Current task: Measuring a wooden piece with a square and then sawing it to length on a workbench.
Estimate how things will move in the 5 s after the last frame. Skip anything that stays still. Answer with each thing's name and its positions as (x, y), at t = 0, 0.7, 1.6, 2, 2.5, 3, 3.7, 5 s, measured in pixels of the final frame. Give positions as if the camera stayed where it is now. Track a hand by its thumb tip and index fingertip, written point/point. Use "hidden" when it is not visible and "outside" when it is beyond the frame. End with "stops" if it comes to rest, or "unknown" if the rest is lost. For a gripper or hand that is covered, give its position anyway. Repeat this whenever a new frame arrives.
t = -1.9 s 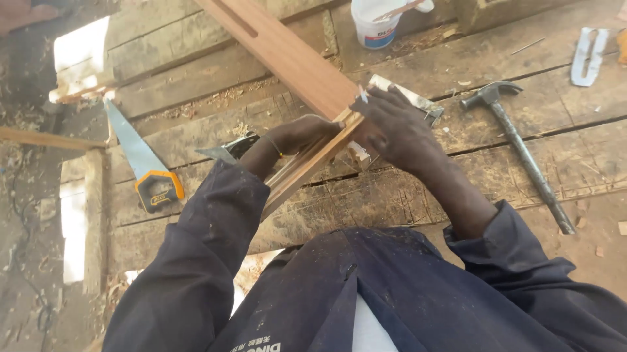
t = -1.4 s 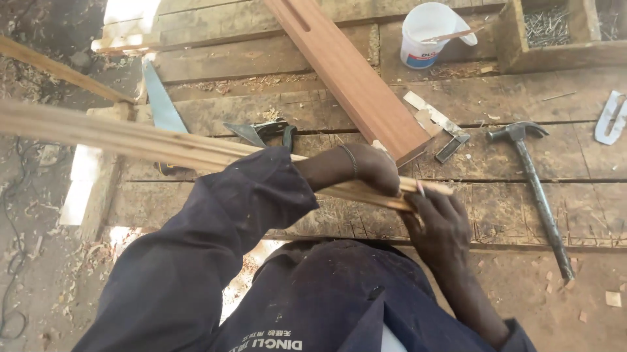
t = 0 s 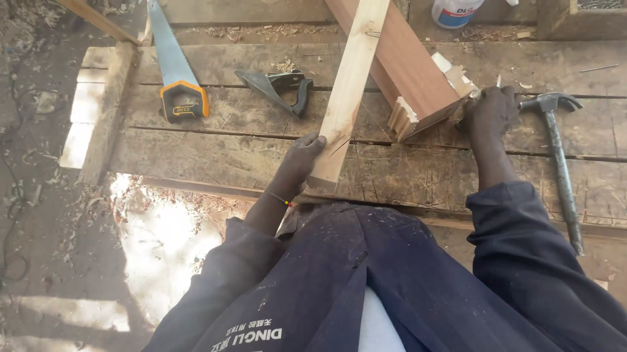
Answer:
pale wooden board: (351, 83) (353, 83) (351, 102) (351, 104) (352, 105) (351, 106) (349, 101) (352, 99)
metal try square: (458, 78) (368, 117) (333, 144) stops
short white pencil: (499, 82) hidden hidden hidden hidden hidden (366, 115) (383, 184)
left hand: (324, 137)/(332, 135) (333, 139)/(335, 136) (334, 144)/(327, 151) (338, 142)/(328, 151) (341, 141)/(330, 150) (341, 141)/(329, 151) (338, 144)/(332, 152) (332, 149)/(328, 160)
right hand: (472, 102)/(481, 98) (397, 130)/(391, 120) (354, 155)/(356, 151) (356, 154)/(358, 150) (356, 153)/(359, 150) (356, 154)/(358, 149) (372, 122)/(365, 114) (378, 165)/(370, 162)

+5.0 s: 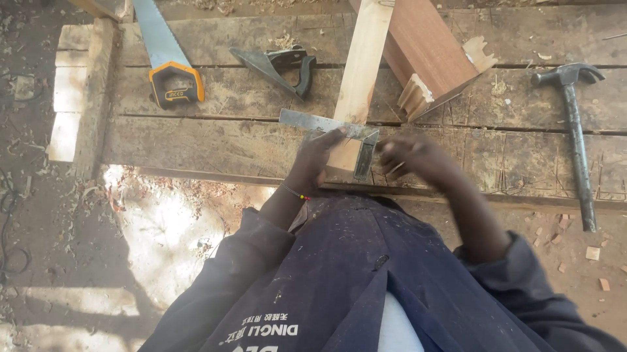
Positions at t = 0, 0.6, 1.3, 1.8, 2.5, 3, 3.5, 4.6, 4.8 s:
pale wooden board: (360, 76) (368, 68) (369, 64) (370, 64) (368, 66) (368, 66) (366, 67) (369, 56) (369, 50)
metal try square: (338, 127) (375, 95) (331, 91) (328, 91) (325, 90) stops
short white pencil: (395, 168) (380, 142) (361, 107) (356, 107) (357, 106) (356, 104) (355, 105) (350, 102) hidden
left hand: (340, 133)/(335, 144) (341, 151)/(335, 114) (361, 139)/(337, 106) (350, 137)/(336, 110) (355, 133)/(338, 109) stops
right hand: (390, 148)/(380, 145) (393, 133)/(385, 121) (369, 124)/(356, 117) (367, 125)/(355, 118) (360, 132)/(356, 117) (360, 131)/(354, 116) (361, 133)/(355, 118) (365, 103)/(355, 96) (355, 117)/(352, 114)

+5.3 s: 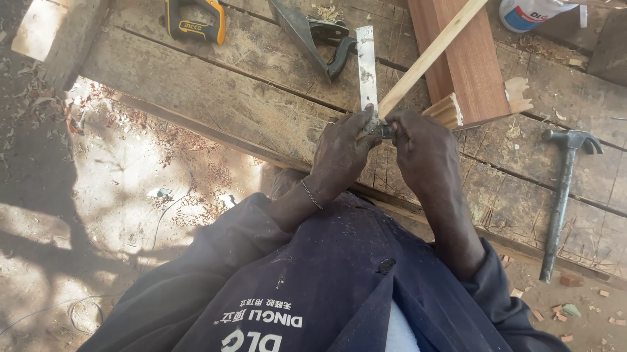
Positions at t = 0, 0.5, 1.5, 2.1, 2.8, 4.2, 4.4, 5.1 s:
pale wooden board: (431, 54) (436, 49) (425, 67) (426, 42) (263, 6) outside outside (251, 59)
metal try square: (368, 84) (367, 84) (516, 128) (495, 129) (492, 135) stops
hand saw with orange and black handle: (195, 20) (195, 20) (195, 20) (195, 20) (195, 20) outside outside (332, 266)
left hand: (381, 136)/(371, 110) (381, 136)/(371, 110) (391, 153)/(374, 130) (365, 162)/(362, 134) (282, 159)/(281, 142) (246, 143)/(238, 134) (255, 145)/(247, 133) (246, 121)/(246, 134)
right hand: (397, 122)/(386, 119) (392, 114)/(383, 110) (490, 167)/(497, 154) (503, 151)/(513, 144) (335, 113)/(330, 99) (176, 35)/outside (188, 10)/outside (357, 230)/(367, 240)

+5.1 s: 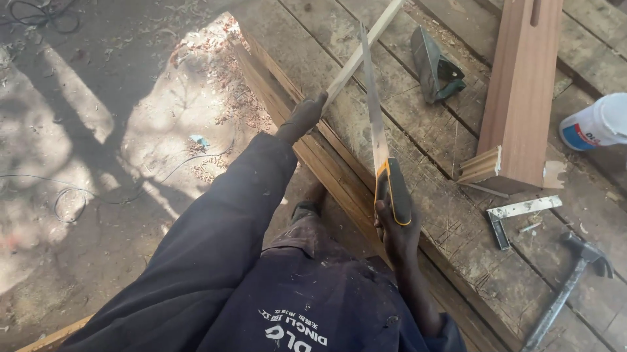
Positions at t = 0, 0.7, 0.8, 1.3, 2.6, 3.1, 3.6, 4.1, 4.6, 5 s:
pale wooden board: (361, 52) (360, 55) (364, 48) (370, 36) outside outside outside outside outside outside
hand saw with orange and black handle: (379, 147) (356, 137) (356, 135) (366, 127) outside outside outside outside stops
left hand: (332, 89)/(319, 107) (328, 95)/(320, 111) (328, 95)/(319, 113) (339, 117)/(322, 111) outside outside outside outside outside outside
right hand: (377, 199)/(379, 214) (358, 185)/(363, 196) (359, 182)/(363, 194) (366, 175)/(369, 189) outside/(330, 4) outside outside outside stops

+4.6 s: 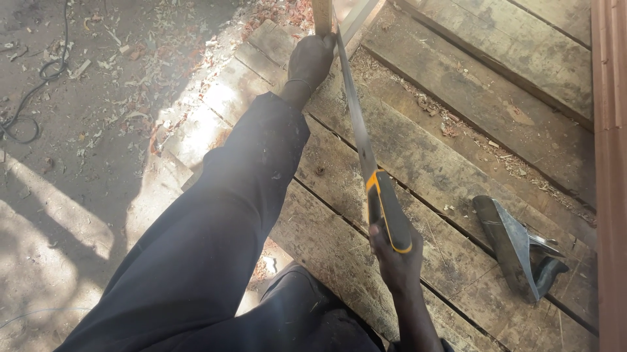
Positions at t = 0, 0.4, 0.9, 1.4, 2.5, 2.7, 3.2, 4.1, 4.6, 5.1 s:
pale wooden board: (355, 20) (358, 17) (361, 7) (358, 10) (355, 18) (347, 17) (352, 32) (356, 18) stops
hand saw with orange and black handle: (365, 156) (363, 150) (360, 122) (354, 96) (364, 169) (349, 82) (353, 124) (358, 154) (360, 131) (349, 73)
left hand: (330, 35)/(324, 62) (331, 35)/(327, 63) (322, 49)/(332, 38) (321, 51)/(332, 43) (324, 58)/(327, 51) (323, 57)/(327, 36) (323, 57)/(324, 43) (324, 51)/(320, 59) (324, 64)/(320, 58) (327, 63)/(321, 56)
right hand: (371, 225)/(373, 230) (367, 218)/(372, 223) (363, 196)/(368, 189) (359, 156)/(361, 166) (363, 232)/(366, 238) (351, 146)/(357, 153) (351, 174)/(361, 174) (359, 212)/(369, 197) (352, 185)/(367, 161) (339, 126)/(356, 107)

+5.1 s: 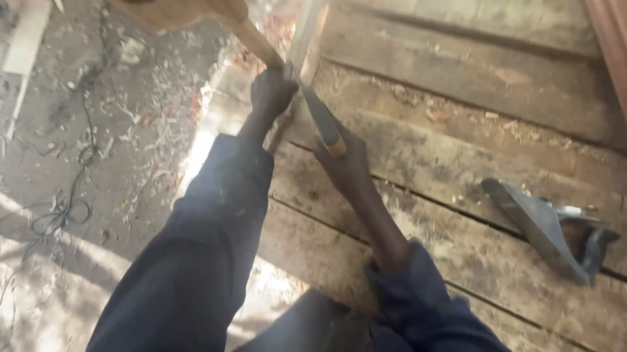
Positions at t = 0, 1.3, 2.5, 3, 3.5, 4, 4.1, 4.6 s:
pale wooden board: (304, 37) (299, 43) (299, 59) (294, 50) (289, 57) (293, 53) stops
hand saw with orange and black handle: (309, 96) (351, 191) (324, 139) (342, 174) (310, 143) (342, 162) (344, 162) (333, 145)
left hand: (293, 88)/(287, 82) (284, 88)/(279, 83) (282, 90)/(280, 86) (286, 82)/(282, 89) (281, 80)/(278, 87) (288, 91)/(288, 86) (285, 90)/(286, 88) (283, 87)/(284, 87)
right hand: (315, 150)/(327, 126) (362, 247)/(365, 207) (342, 167)/(340, 148) (355, 235)/(359, 194) (306, 249)/(318, 168) (352, 224)/(362, 181) (353, 223)/(362, 184) (343, 219)/(354, 168)

